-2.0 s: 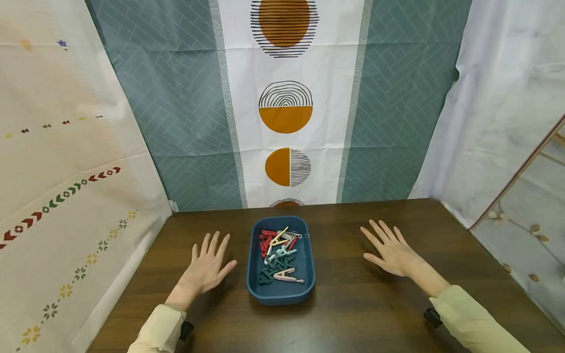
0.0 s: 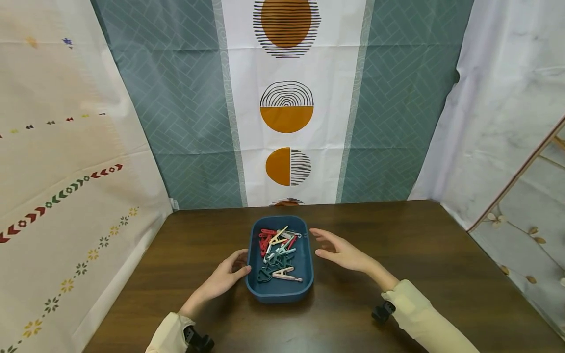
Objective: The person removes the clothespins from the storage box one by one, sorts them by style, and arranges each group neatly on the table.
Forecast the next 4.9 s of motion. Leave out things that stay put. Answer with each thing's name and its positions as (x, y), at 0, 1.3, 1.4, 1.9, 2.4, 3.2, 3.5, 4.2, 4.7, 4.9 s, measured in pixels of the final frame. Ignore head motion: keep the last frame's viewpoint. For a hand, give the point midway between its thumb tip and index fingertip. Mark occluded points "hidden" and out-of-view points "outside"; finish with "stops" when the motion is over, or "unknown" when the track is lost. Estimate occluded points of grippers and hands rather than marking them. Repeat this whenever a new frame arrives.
dark green tree-shaped clothespin: (276, 263) (276, 263) (276, 263) (276, 263) (276, 260) (276, 258) (276, 258) (281, 248) (300, 244) (303, 242)
right hand: (312, 241) (276, 248) (274, 249) (267, 259) (268, 260) (267, 261) (267, 260) (270, 250) (287, 242) (294, 240)

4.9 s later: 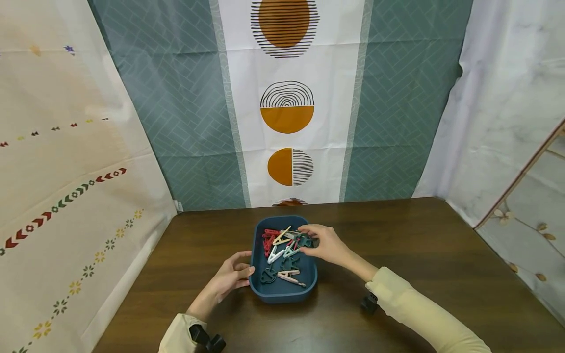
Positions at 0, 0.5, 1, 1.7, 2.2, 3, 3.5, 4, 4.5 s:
dark green tree-shaped clothespin: (305, 242) (320, 234) (332, 232) (341, 234) (341, 237) (337, 239) stops
right hand: (297, 240) (313, 234) (324, 231) (335, 233) (336, 238) (332, 227) (310, 232) (295, 245) (289, 258)

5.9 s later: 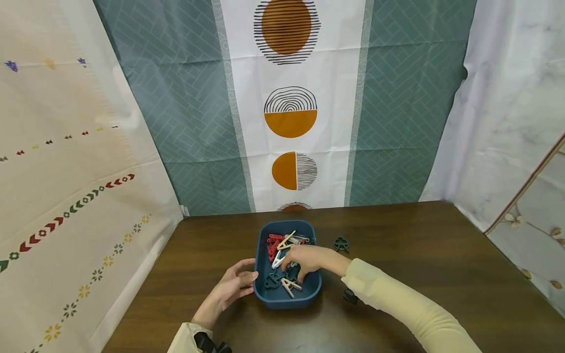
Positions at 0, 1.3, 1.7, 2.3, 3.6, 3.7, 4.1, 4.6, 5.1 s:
dark green tree-shaped clothespin: (292, 271) (297, 258) (304, 253) (314, 246) (342, 247) (343, 247) (351, 245) (358, 243) (359, 242)
right hand: (287, 278) (288, 258) (296, 252) (308, 244) (336, 249) (338, 249) (345, 247) (353, 243) (354, 242)

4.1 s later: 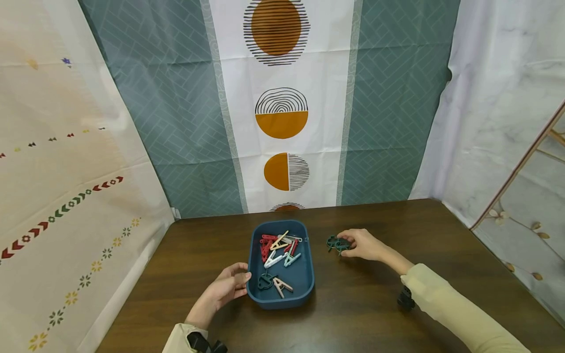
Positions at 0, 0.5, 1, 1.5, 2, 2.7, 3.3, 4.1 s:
right hand: (337, 246) (345, 242) (346, 241) (345, 241) (338, 234) (308, 243) (287, 251) (273, 264)

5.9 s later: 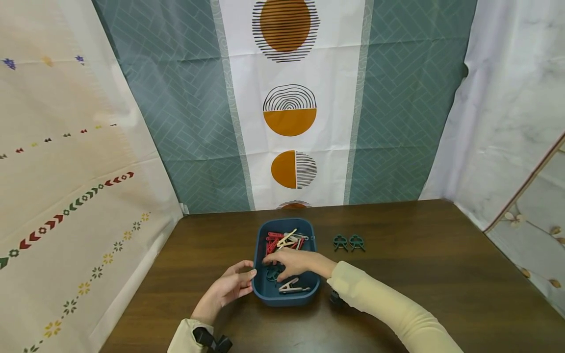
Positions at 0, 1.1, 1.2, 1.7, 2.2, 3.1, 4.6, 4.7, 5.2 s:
dark green tree-shaped clothespin: (275, 273) (281, 265) (283, 263) (295, 254) (306, 252) (337, 247) (373, 240) stops
right hand: (266, 273) (273, 266) (275, 264) (286, 252) (301, 249) (334, 246) (368, 237) (367, 237) (359, 233)

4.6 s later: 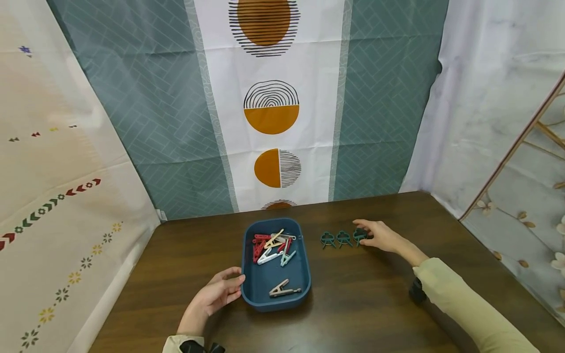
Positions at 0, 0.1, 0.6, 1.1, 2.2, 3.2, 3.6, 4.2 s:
mint green clothespin: (287, 258) (287, 258) (287, 258) (287, 258) (287, 258) (283, 258) (280, 252) (281, 246)
right hand: (354, 232) (354, 232) (346, 229) (316, 232) (281, 249) (282, 258) (278, 254) (280, 248)

